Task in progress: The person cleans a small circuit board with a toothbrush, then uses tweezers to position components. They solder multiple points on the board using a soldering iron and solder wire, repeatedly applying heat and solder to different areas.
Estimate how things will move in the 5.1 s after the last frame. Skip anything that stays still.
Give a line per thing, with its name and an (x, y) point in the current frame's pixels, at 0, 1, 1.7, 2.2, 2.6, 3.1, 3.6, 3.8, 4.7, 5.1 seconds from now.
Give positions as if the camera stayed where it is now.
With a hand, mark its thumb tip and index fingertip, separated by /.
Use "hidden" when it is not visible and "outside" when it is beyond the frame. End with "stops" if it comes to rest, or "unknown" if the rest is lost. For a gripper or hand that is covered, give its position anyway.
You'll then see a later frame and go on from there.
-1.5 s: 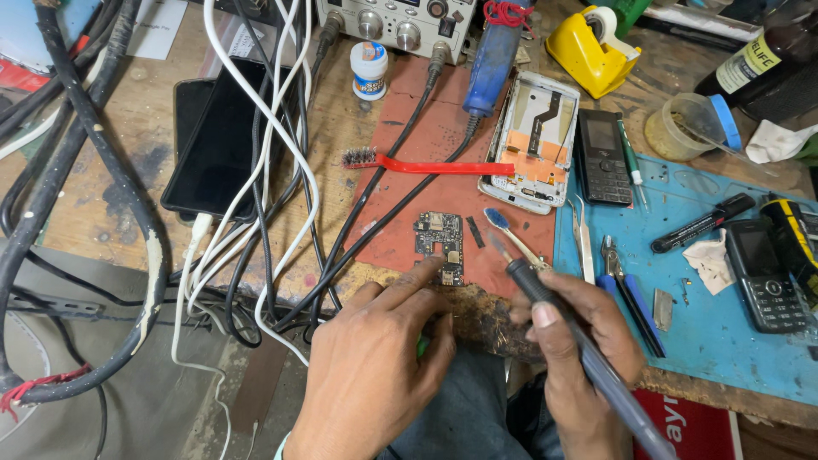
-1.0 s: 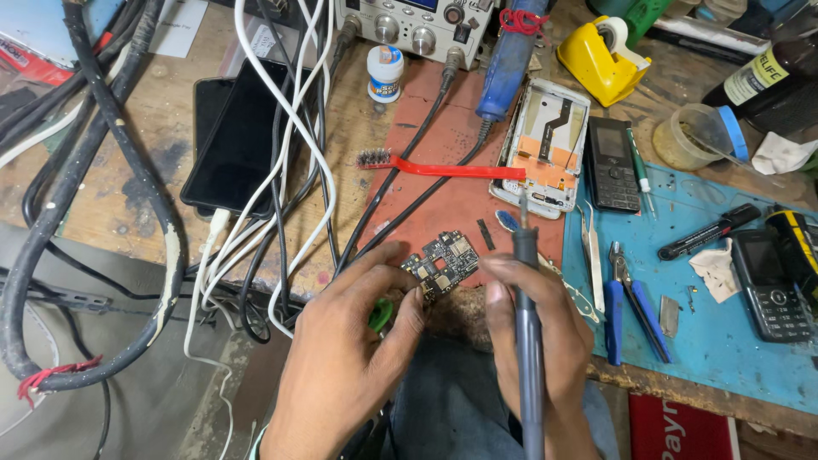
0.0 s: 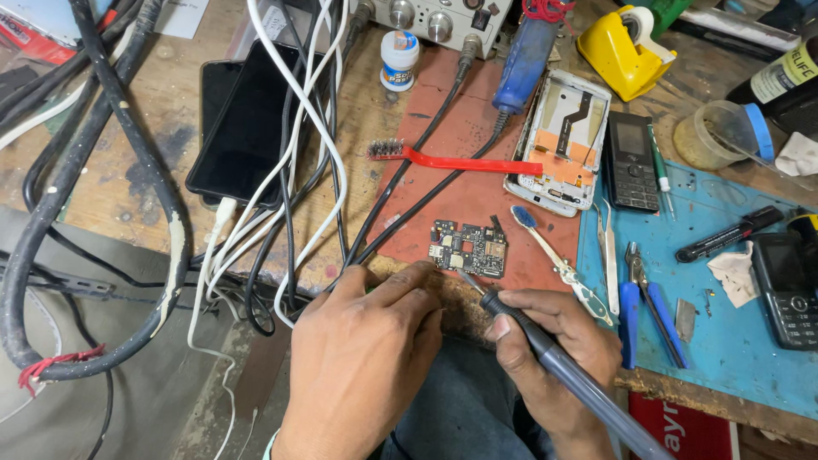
grey-blue soldering iron: (565, 368) (554, 371) (529, 394) (550, 372) (558, 366) (560, 367) (540, 374) (537, 379) (537, 379) (529, 379)
green spool of solder wire: hidden hidden (394, 357) (396, 355) (383, 331) (385, 310) (393, 313) (397, 312) stops
left hand: (434, 318)/(425, 308) (442, 318)/(434, 305) (440, 364)/(441, 339) (455, 368)/(447, 343) (440, 327)/(427, 314) (413, 284)/(398, 276) (416, 288)/(404, 280) (417, 290)/(404, 282) stops
right hand: (500, 324)/(514, 295) (483, 340)/(496, 297) (465, 367)/(490, 345) (484, 340)/(522, 311) (500, 339)/(537, 309) (520, 327)/(533, 293) (480, 329)/(503, 297) (478, 332)/(502, 295) (473, 339)/(496, 298) (470, 342)/(490, 302)

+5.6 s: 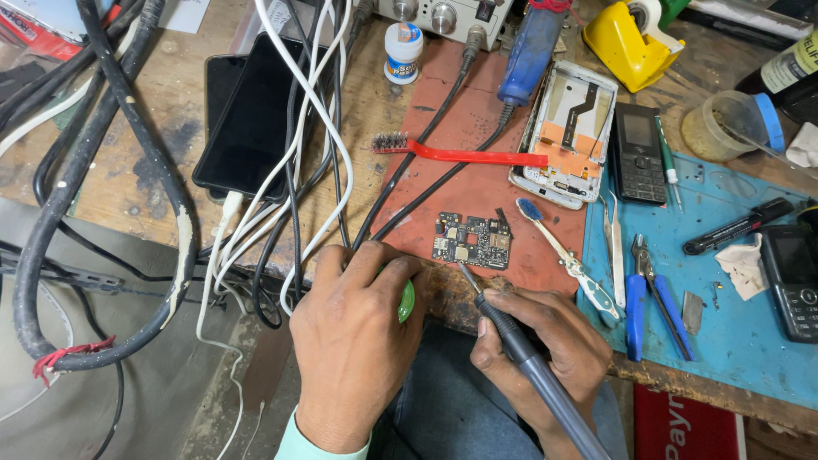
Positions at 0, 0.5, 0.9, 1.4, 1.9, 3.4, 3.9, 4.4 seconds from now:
grey-blue soldering iron: (533, 367) (536, 364) (535, 364) (537, 362) (542, 362) (539, 369) (538, 382) (540, 382)
green spool of solder wire: (404, 302) (406, 300) (409, 300) (413, 297) (420, 296) (425, 298) (424, 300) (427, 306)
left hand: (420, 284)/(414, 269) (420, 286)/(414, 266) (424, 288)/(417, 265) (426, 282)/(420, 262) (435, 285)/(428, 262) (442, 277)/(433, 268) (441, 282)/(431, 271) (446, 286)/(433, 276)
right hand: (477, 328)/(495, 291) (477, 326)/(498, 291) (480, 323)/(500, 290) (480, 321)/(502, 288) (488, 322)/(507, 287) (481, 330)/(501, 291) (492, 331)/(512, 303) (488, 335)/(506, 302)

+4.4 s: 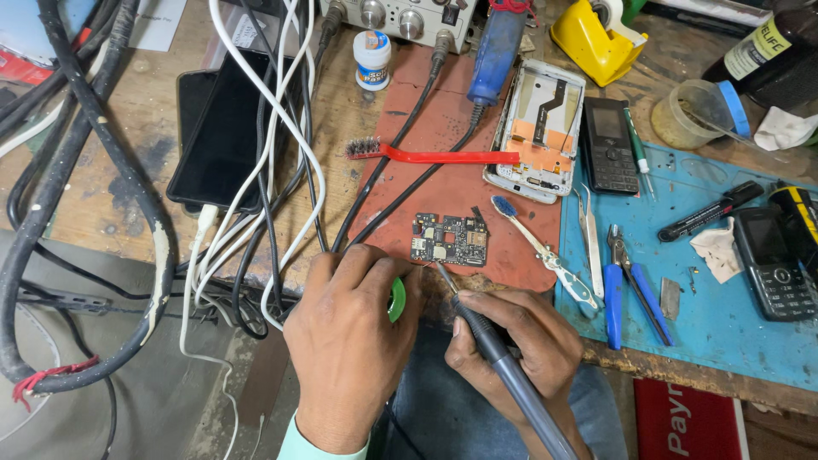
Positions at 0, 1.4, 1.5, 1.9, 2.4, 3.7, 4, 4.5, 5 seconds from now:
grey-blue soldering iron: (506, 367) (521, 363) (519, 362) (523, 360) (501, 369) (502, 366) stops

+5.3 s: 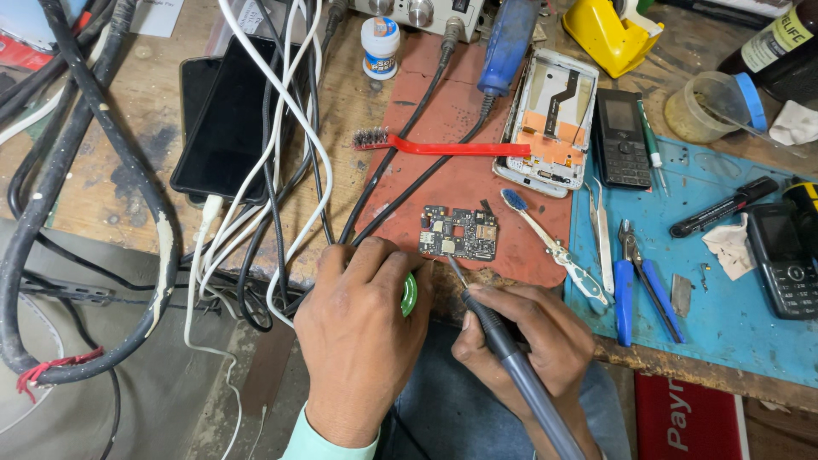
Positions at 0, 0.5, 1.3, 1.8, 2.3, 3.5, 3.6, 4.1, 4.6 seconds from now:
grey-blue soldering iron: (515, 362) (520, 363) (513, 363) (512, 356) (523, 346) (522, 352) (522, 351) (532, 351) (524, 349)
green spool of solder wire: (408, 295) (407, 294) (413, 296) (415, 294) (421, 287) (427, 290) (429, 289) (435, 292) (416, 318)
left hand: (421, 274)/(409, 261) (421, 274)/(410, 267) (434, 275)/(418, 270) (436, 274)/(417, 266) (443, 269)/(424, 261) (436, 284)/(426, 257) (435, 289)/(427, 256) (449, 282)/(433, 262) (442, 315)/(449, 289)
right hand: (465, 317)/(481, 285) (468, 317)/(487, 286) (465, 316)/(482, 287) (465, 319)/(480, 286) (469, 314)/(490, 278) (472, 320)/(491, 283) (471, 319)/(489, 282) (484, 319)/(502, 285) (468, 314)/(490, 291)

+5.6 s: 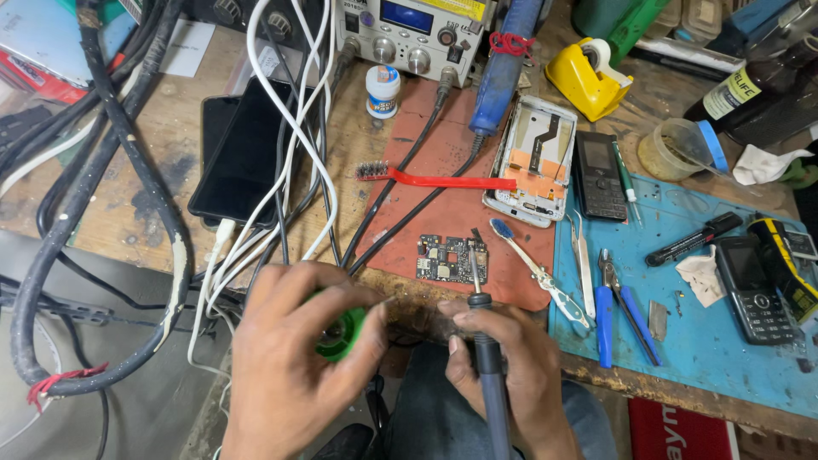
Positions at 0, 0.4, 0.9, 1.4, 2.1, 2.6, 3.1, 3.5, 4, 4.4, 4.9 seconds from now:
grey-blue soldering iron: (489, 364) (435, 359) (514, 350) (470, 378) (476, 381) (510, 372) (513, 372) (534, 330) (511, 355) (538, 376) (529, 365)
green spool of solder wire: (337, 331) (264, 313) (297, 319) (315, 318) (359, 354) (376, 368) (373, 351) (360, 311) (375, 333) (393, 341) (399, 333)
left hand: (382, 317)/(371, 301) (317, 280)/(300, 264) (348, 299)/(333, 275) (361, 306)/(352, 291) (401, 359)/(401, 339) (420, 373)/(418, 345) (414, 341)/(418, 325) (391, 291)/(379, 280) (407, 300)/(389, 294) (426, 313)/(410, 304) (429, 314)/(417, 299)
right hand: (451, 343)/(464, 318) (415, 349)/(416, 311) (465, 325)/(491, 289) (447, 360)/(457, 330) (428, 353)/(461, 339) (460, 349)/(492, 335) (470, 348)/(499, 332) (503, 305)/(517, 271) (469, 322)/(492, 293) (471, 331)/(493, 307) (471, 322)/(493, 301)

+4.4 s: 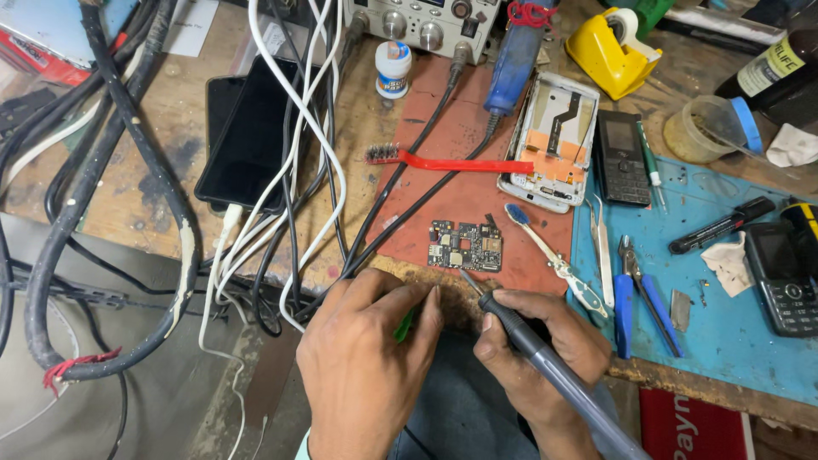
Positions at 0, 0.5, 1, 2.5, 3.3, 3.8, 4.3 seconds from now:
grey-blue soldering iron: (550, 364) (541, 352) (543, 356) (514, 336) (522, 358) (520, 359) (510, 355)
green spool of solder wire: (403, 327) (409, 320) (408, 320) (415, 311) hidden hidden hidden
left hand: (435, 300)/(419, 290) (439, 301)/(427, 286) (438, 301)/(424, 290) (440, 286)/(430, 274) (444, 299)/(436, 290) stops

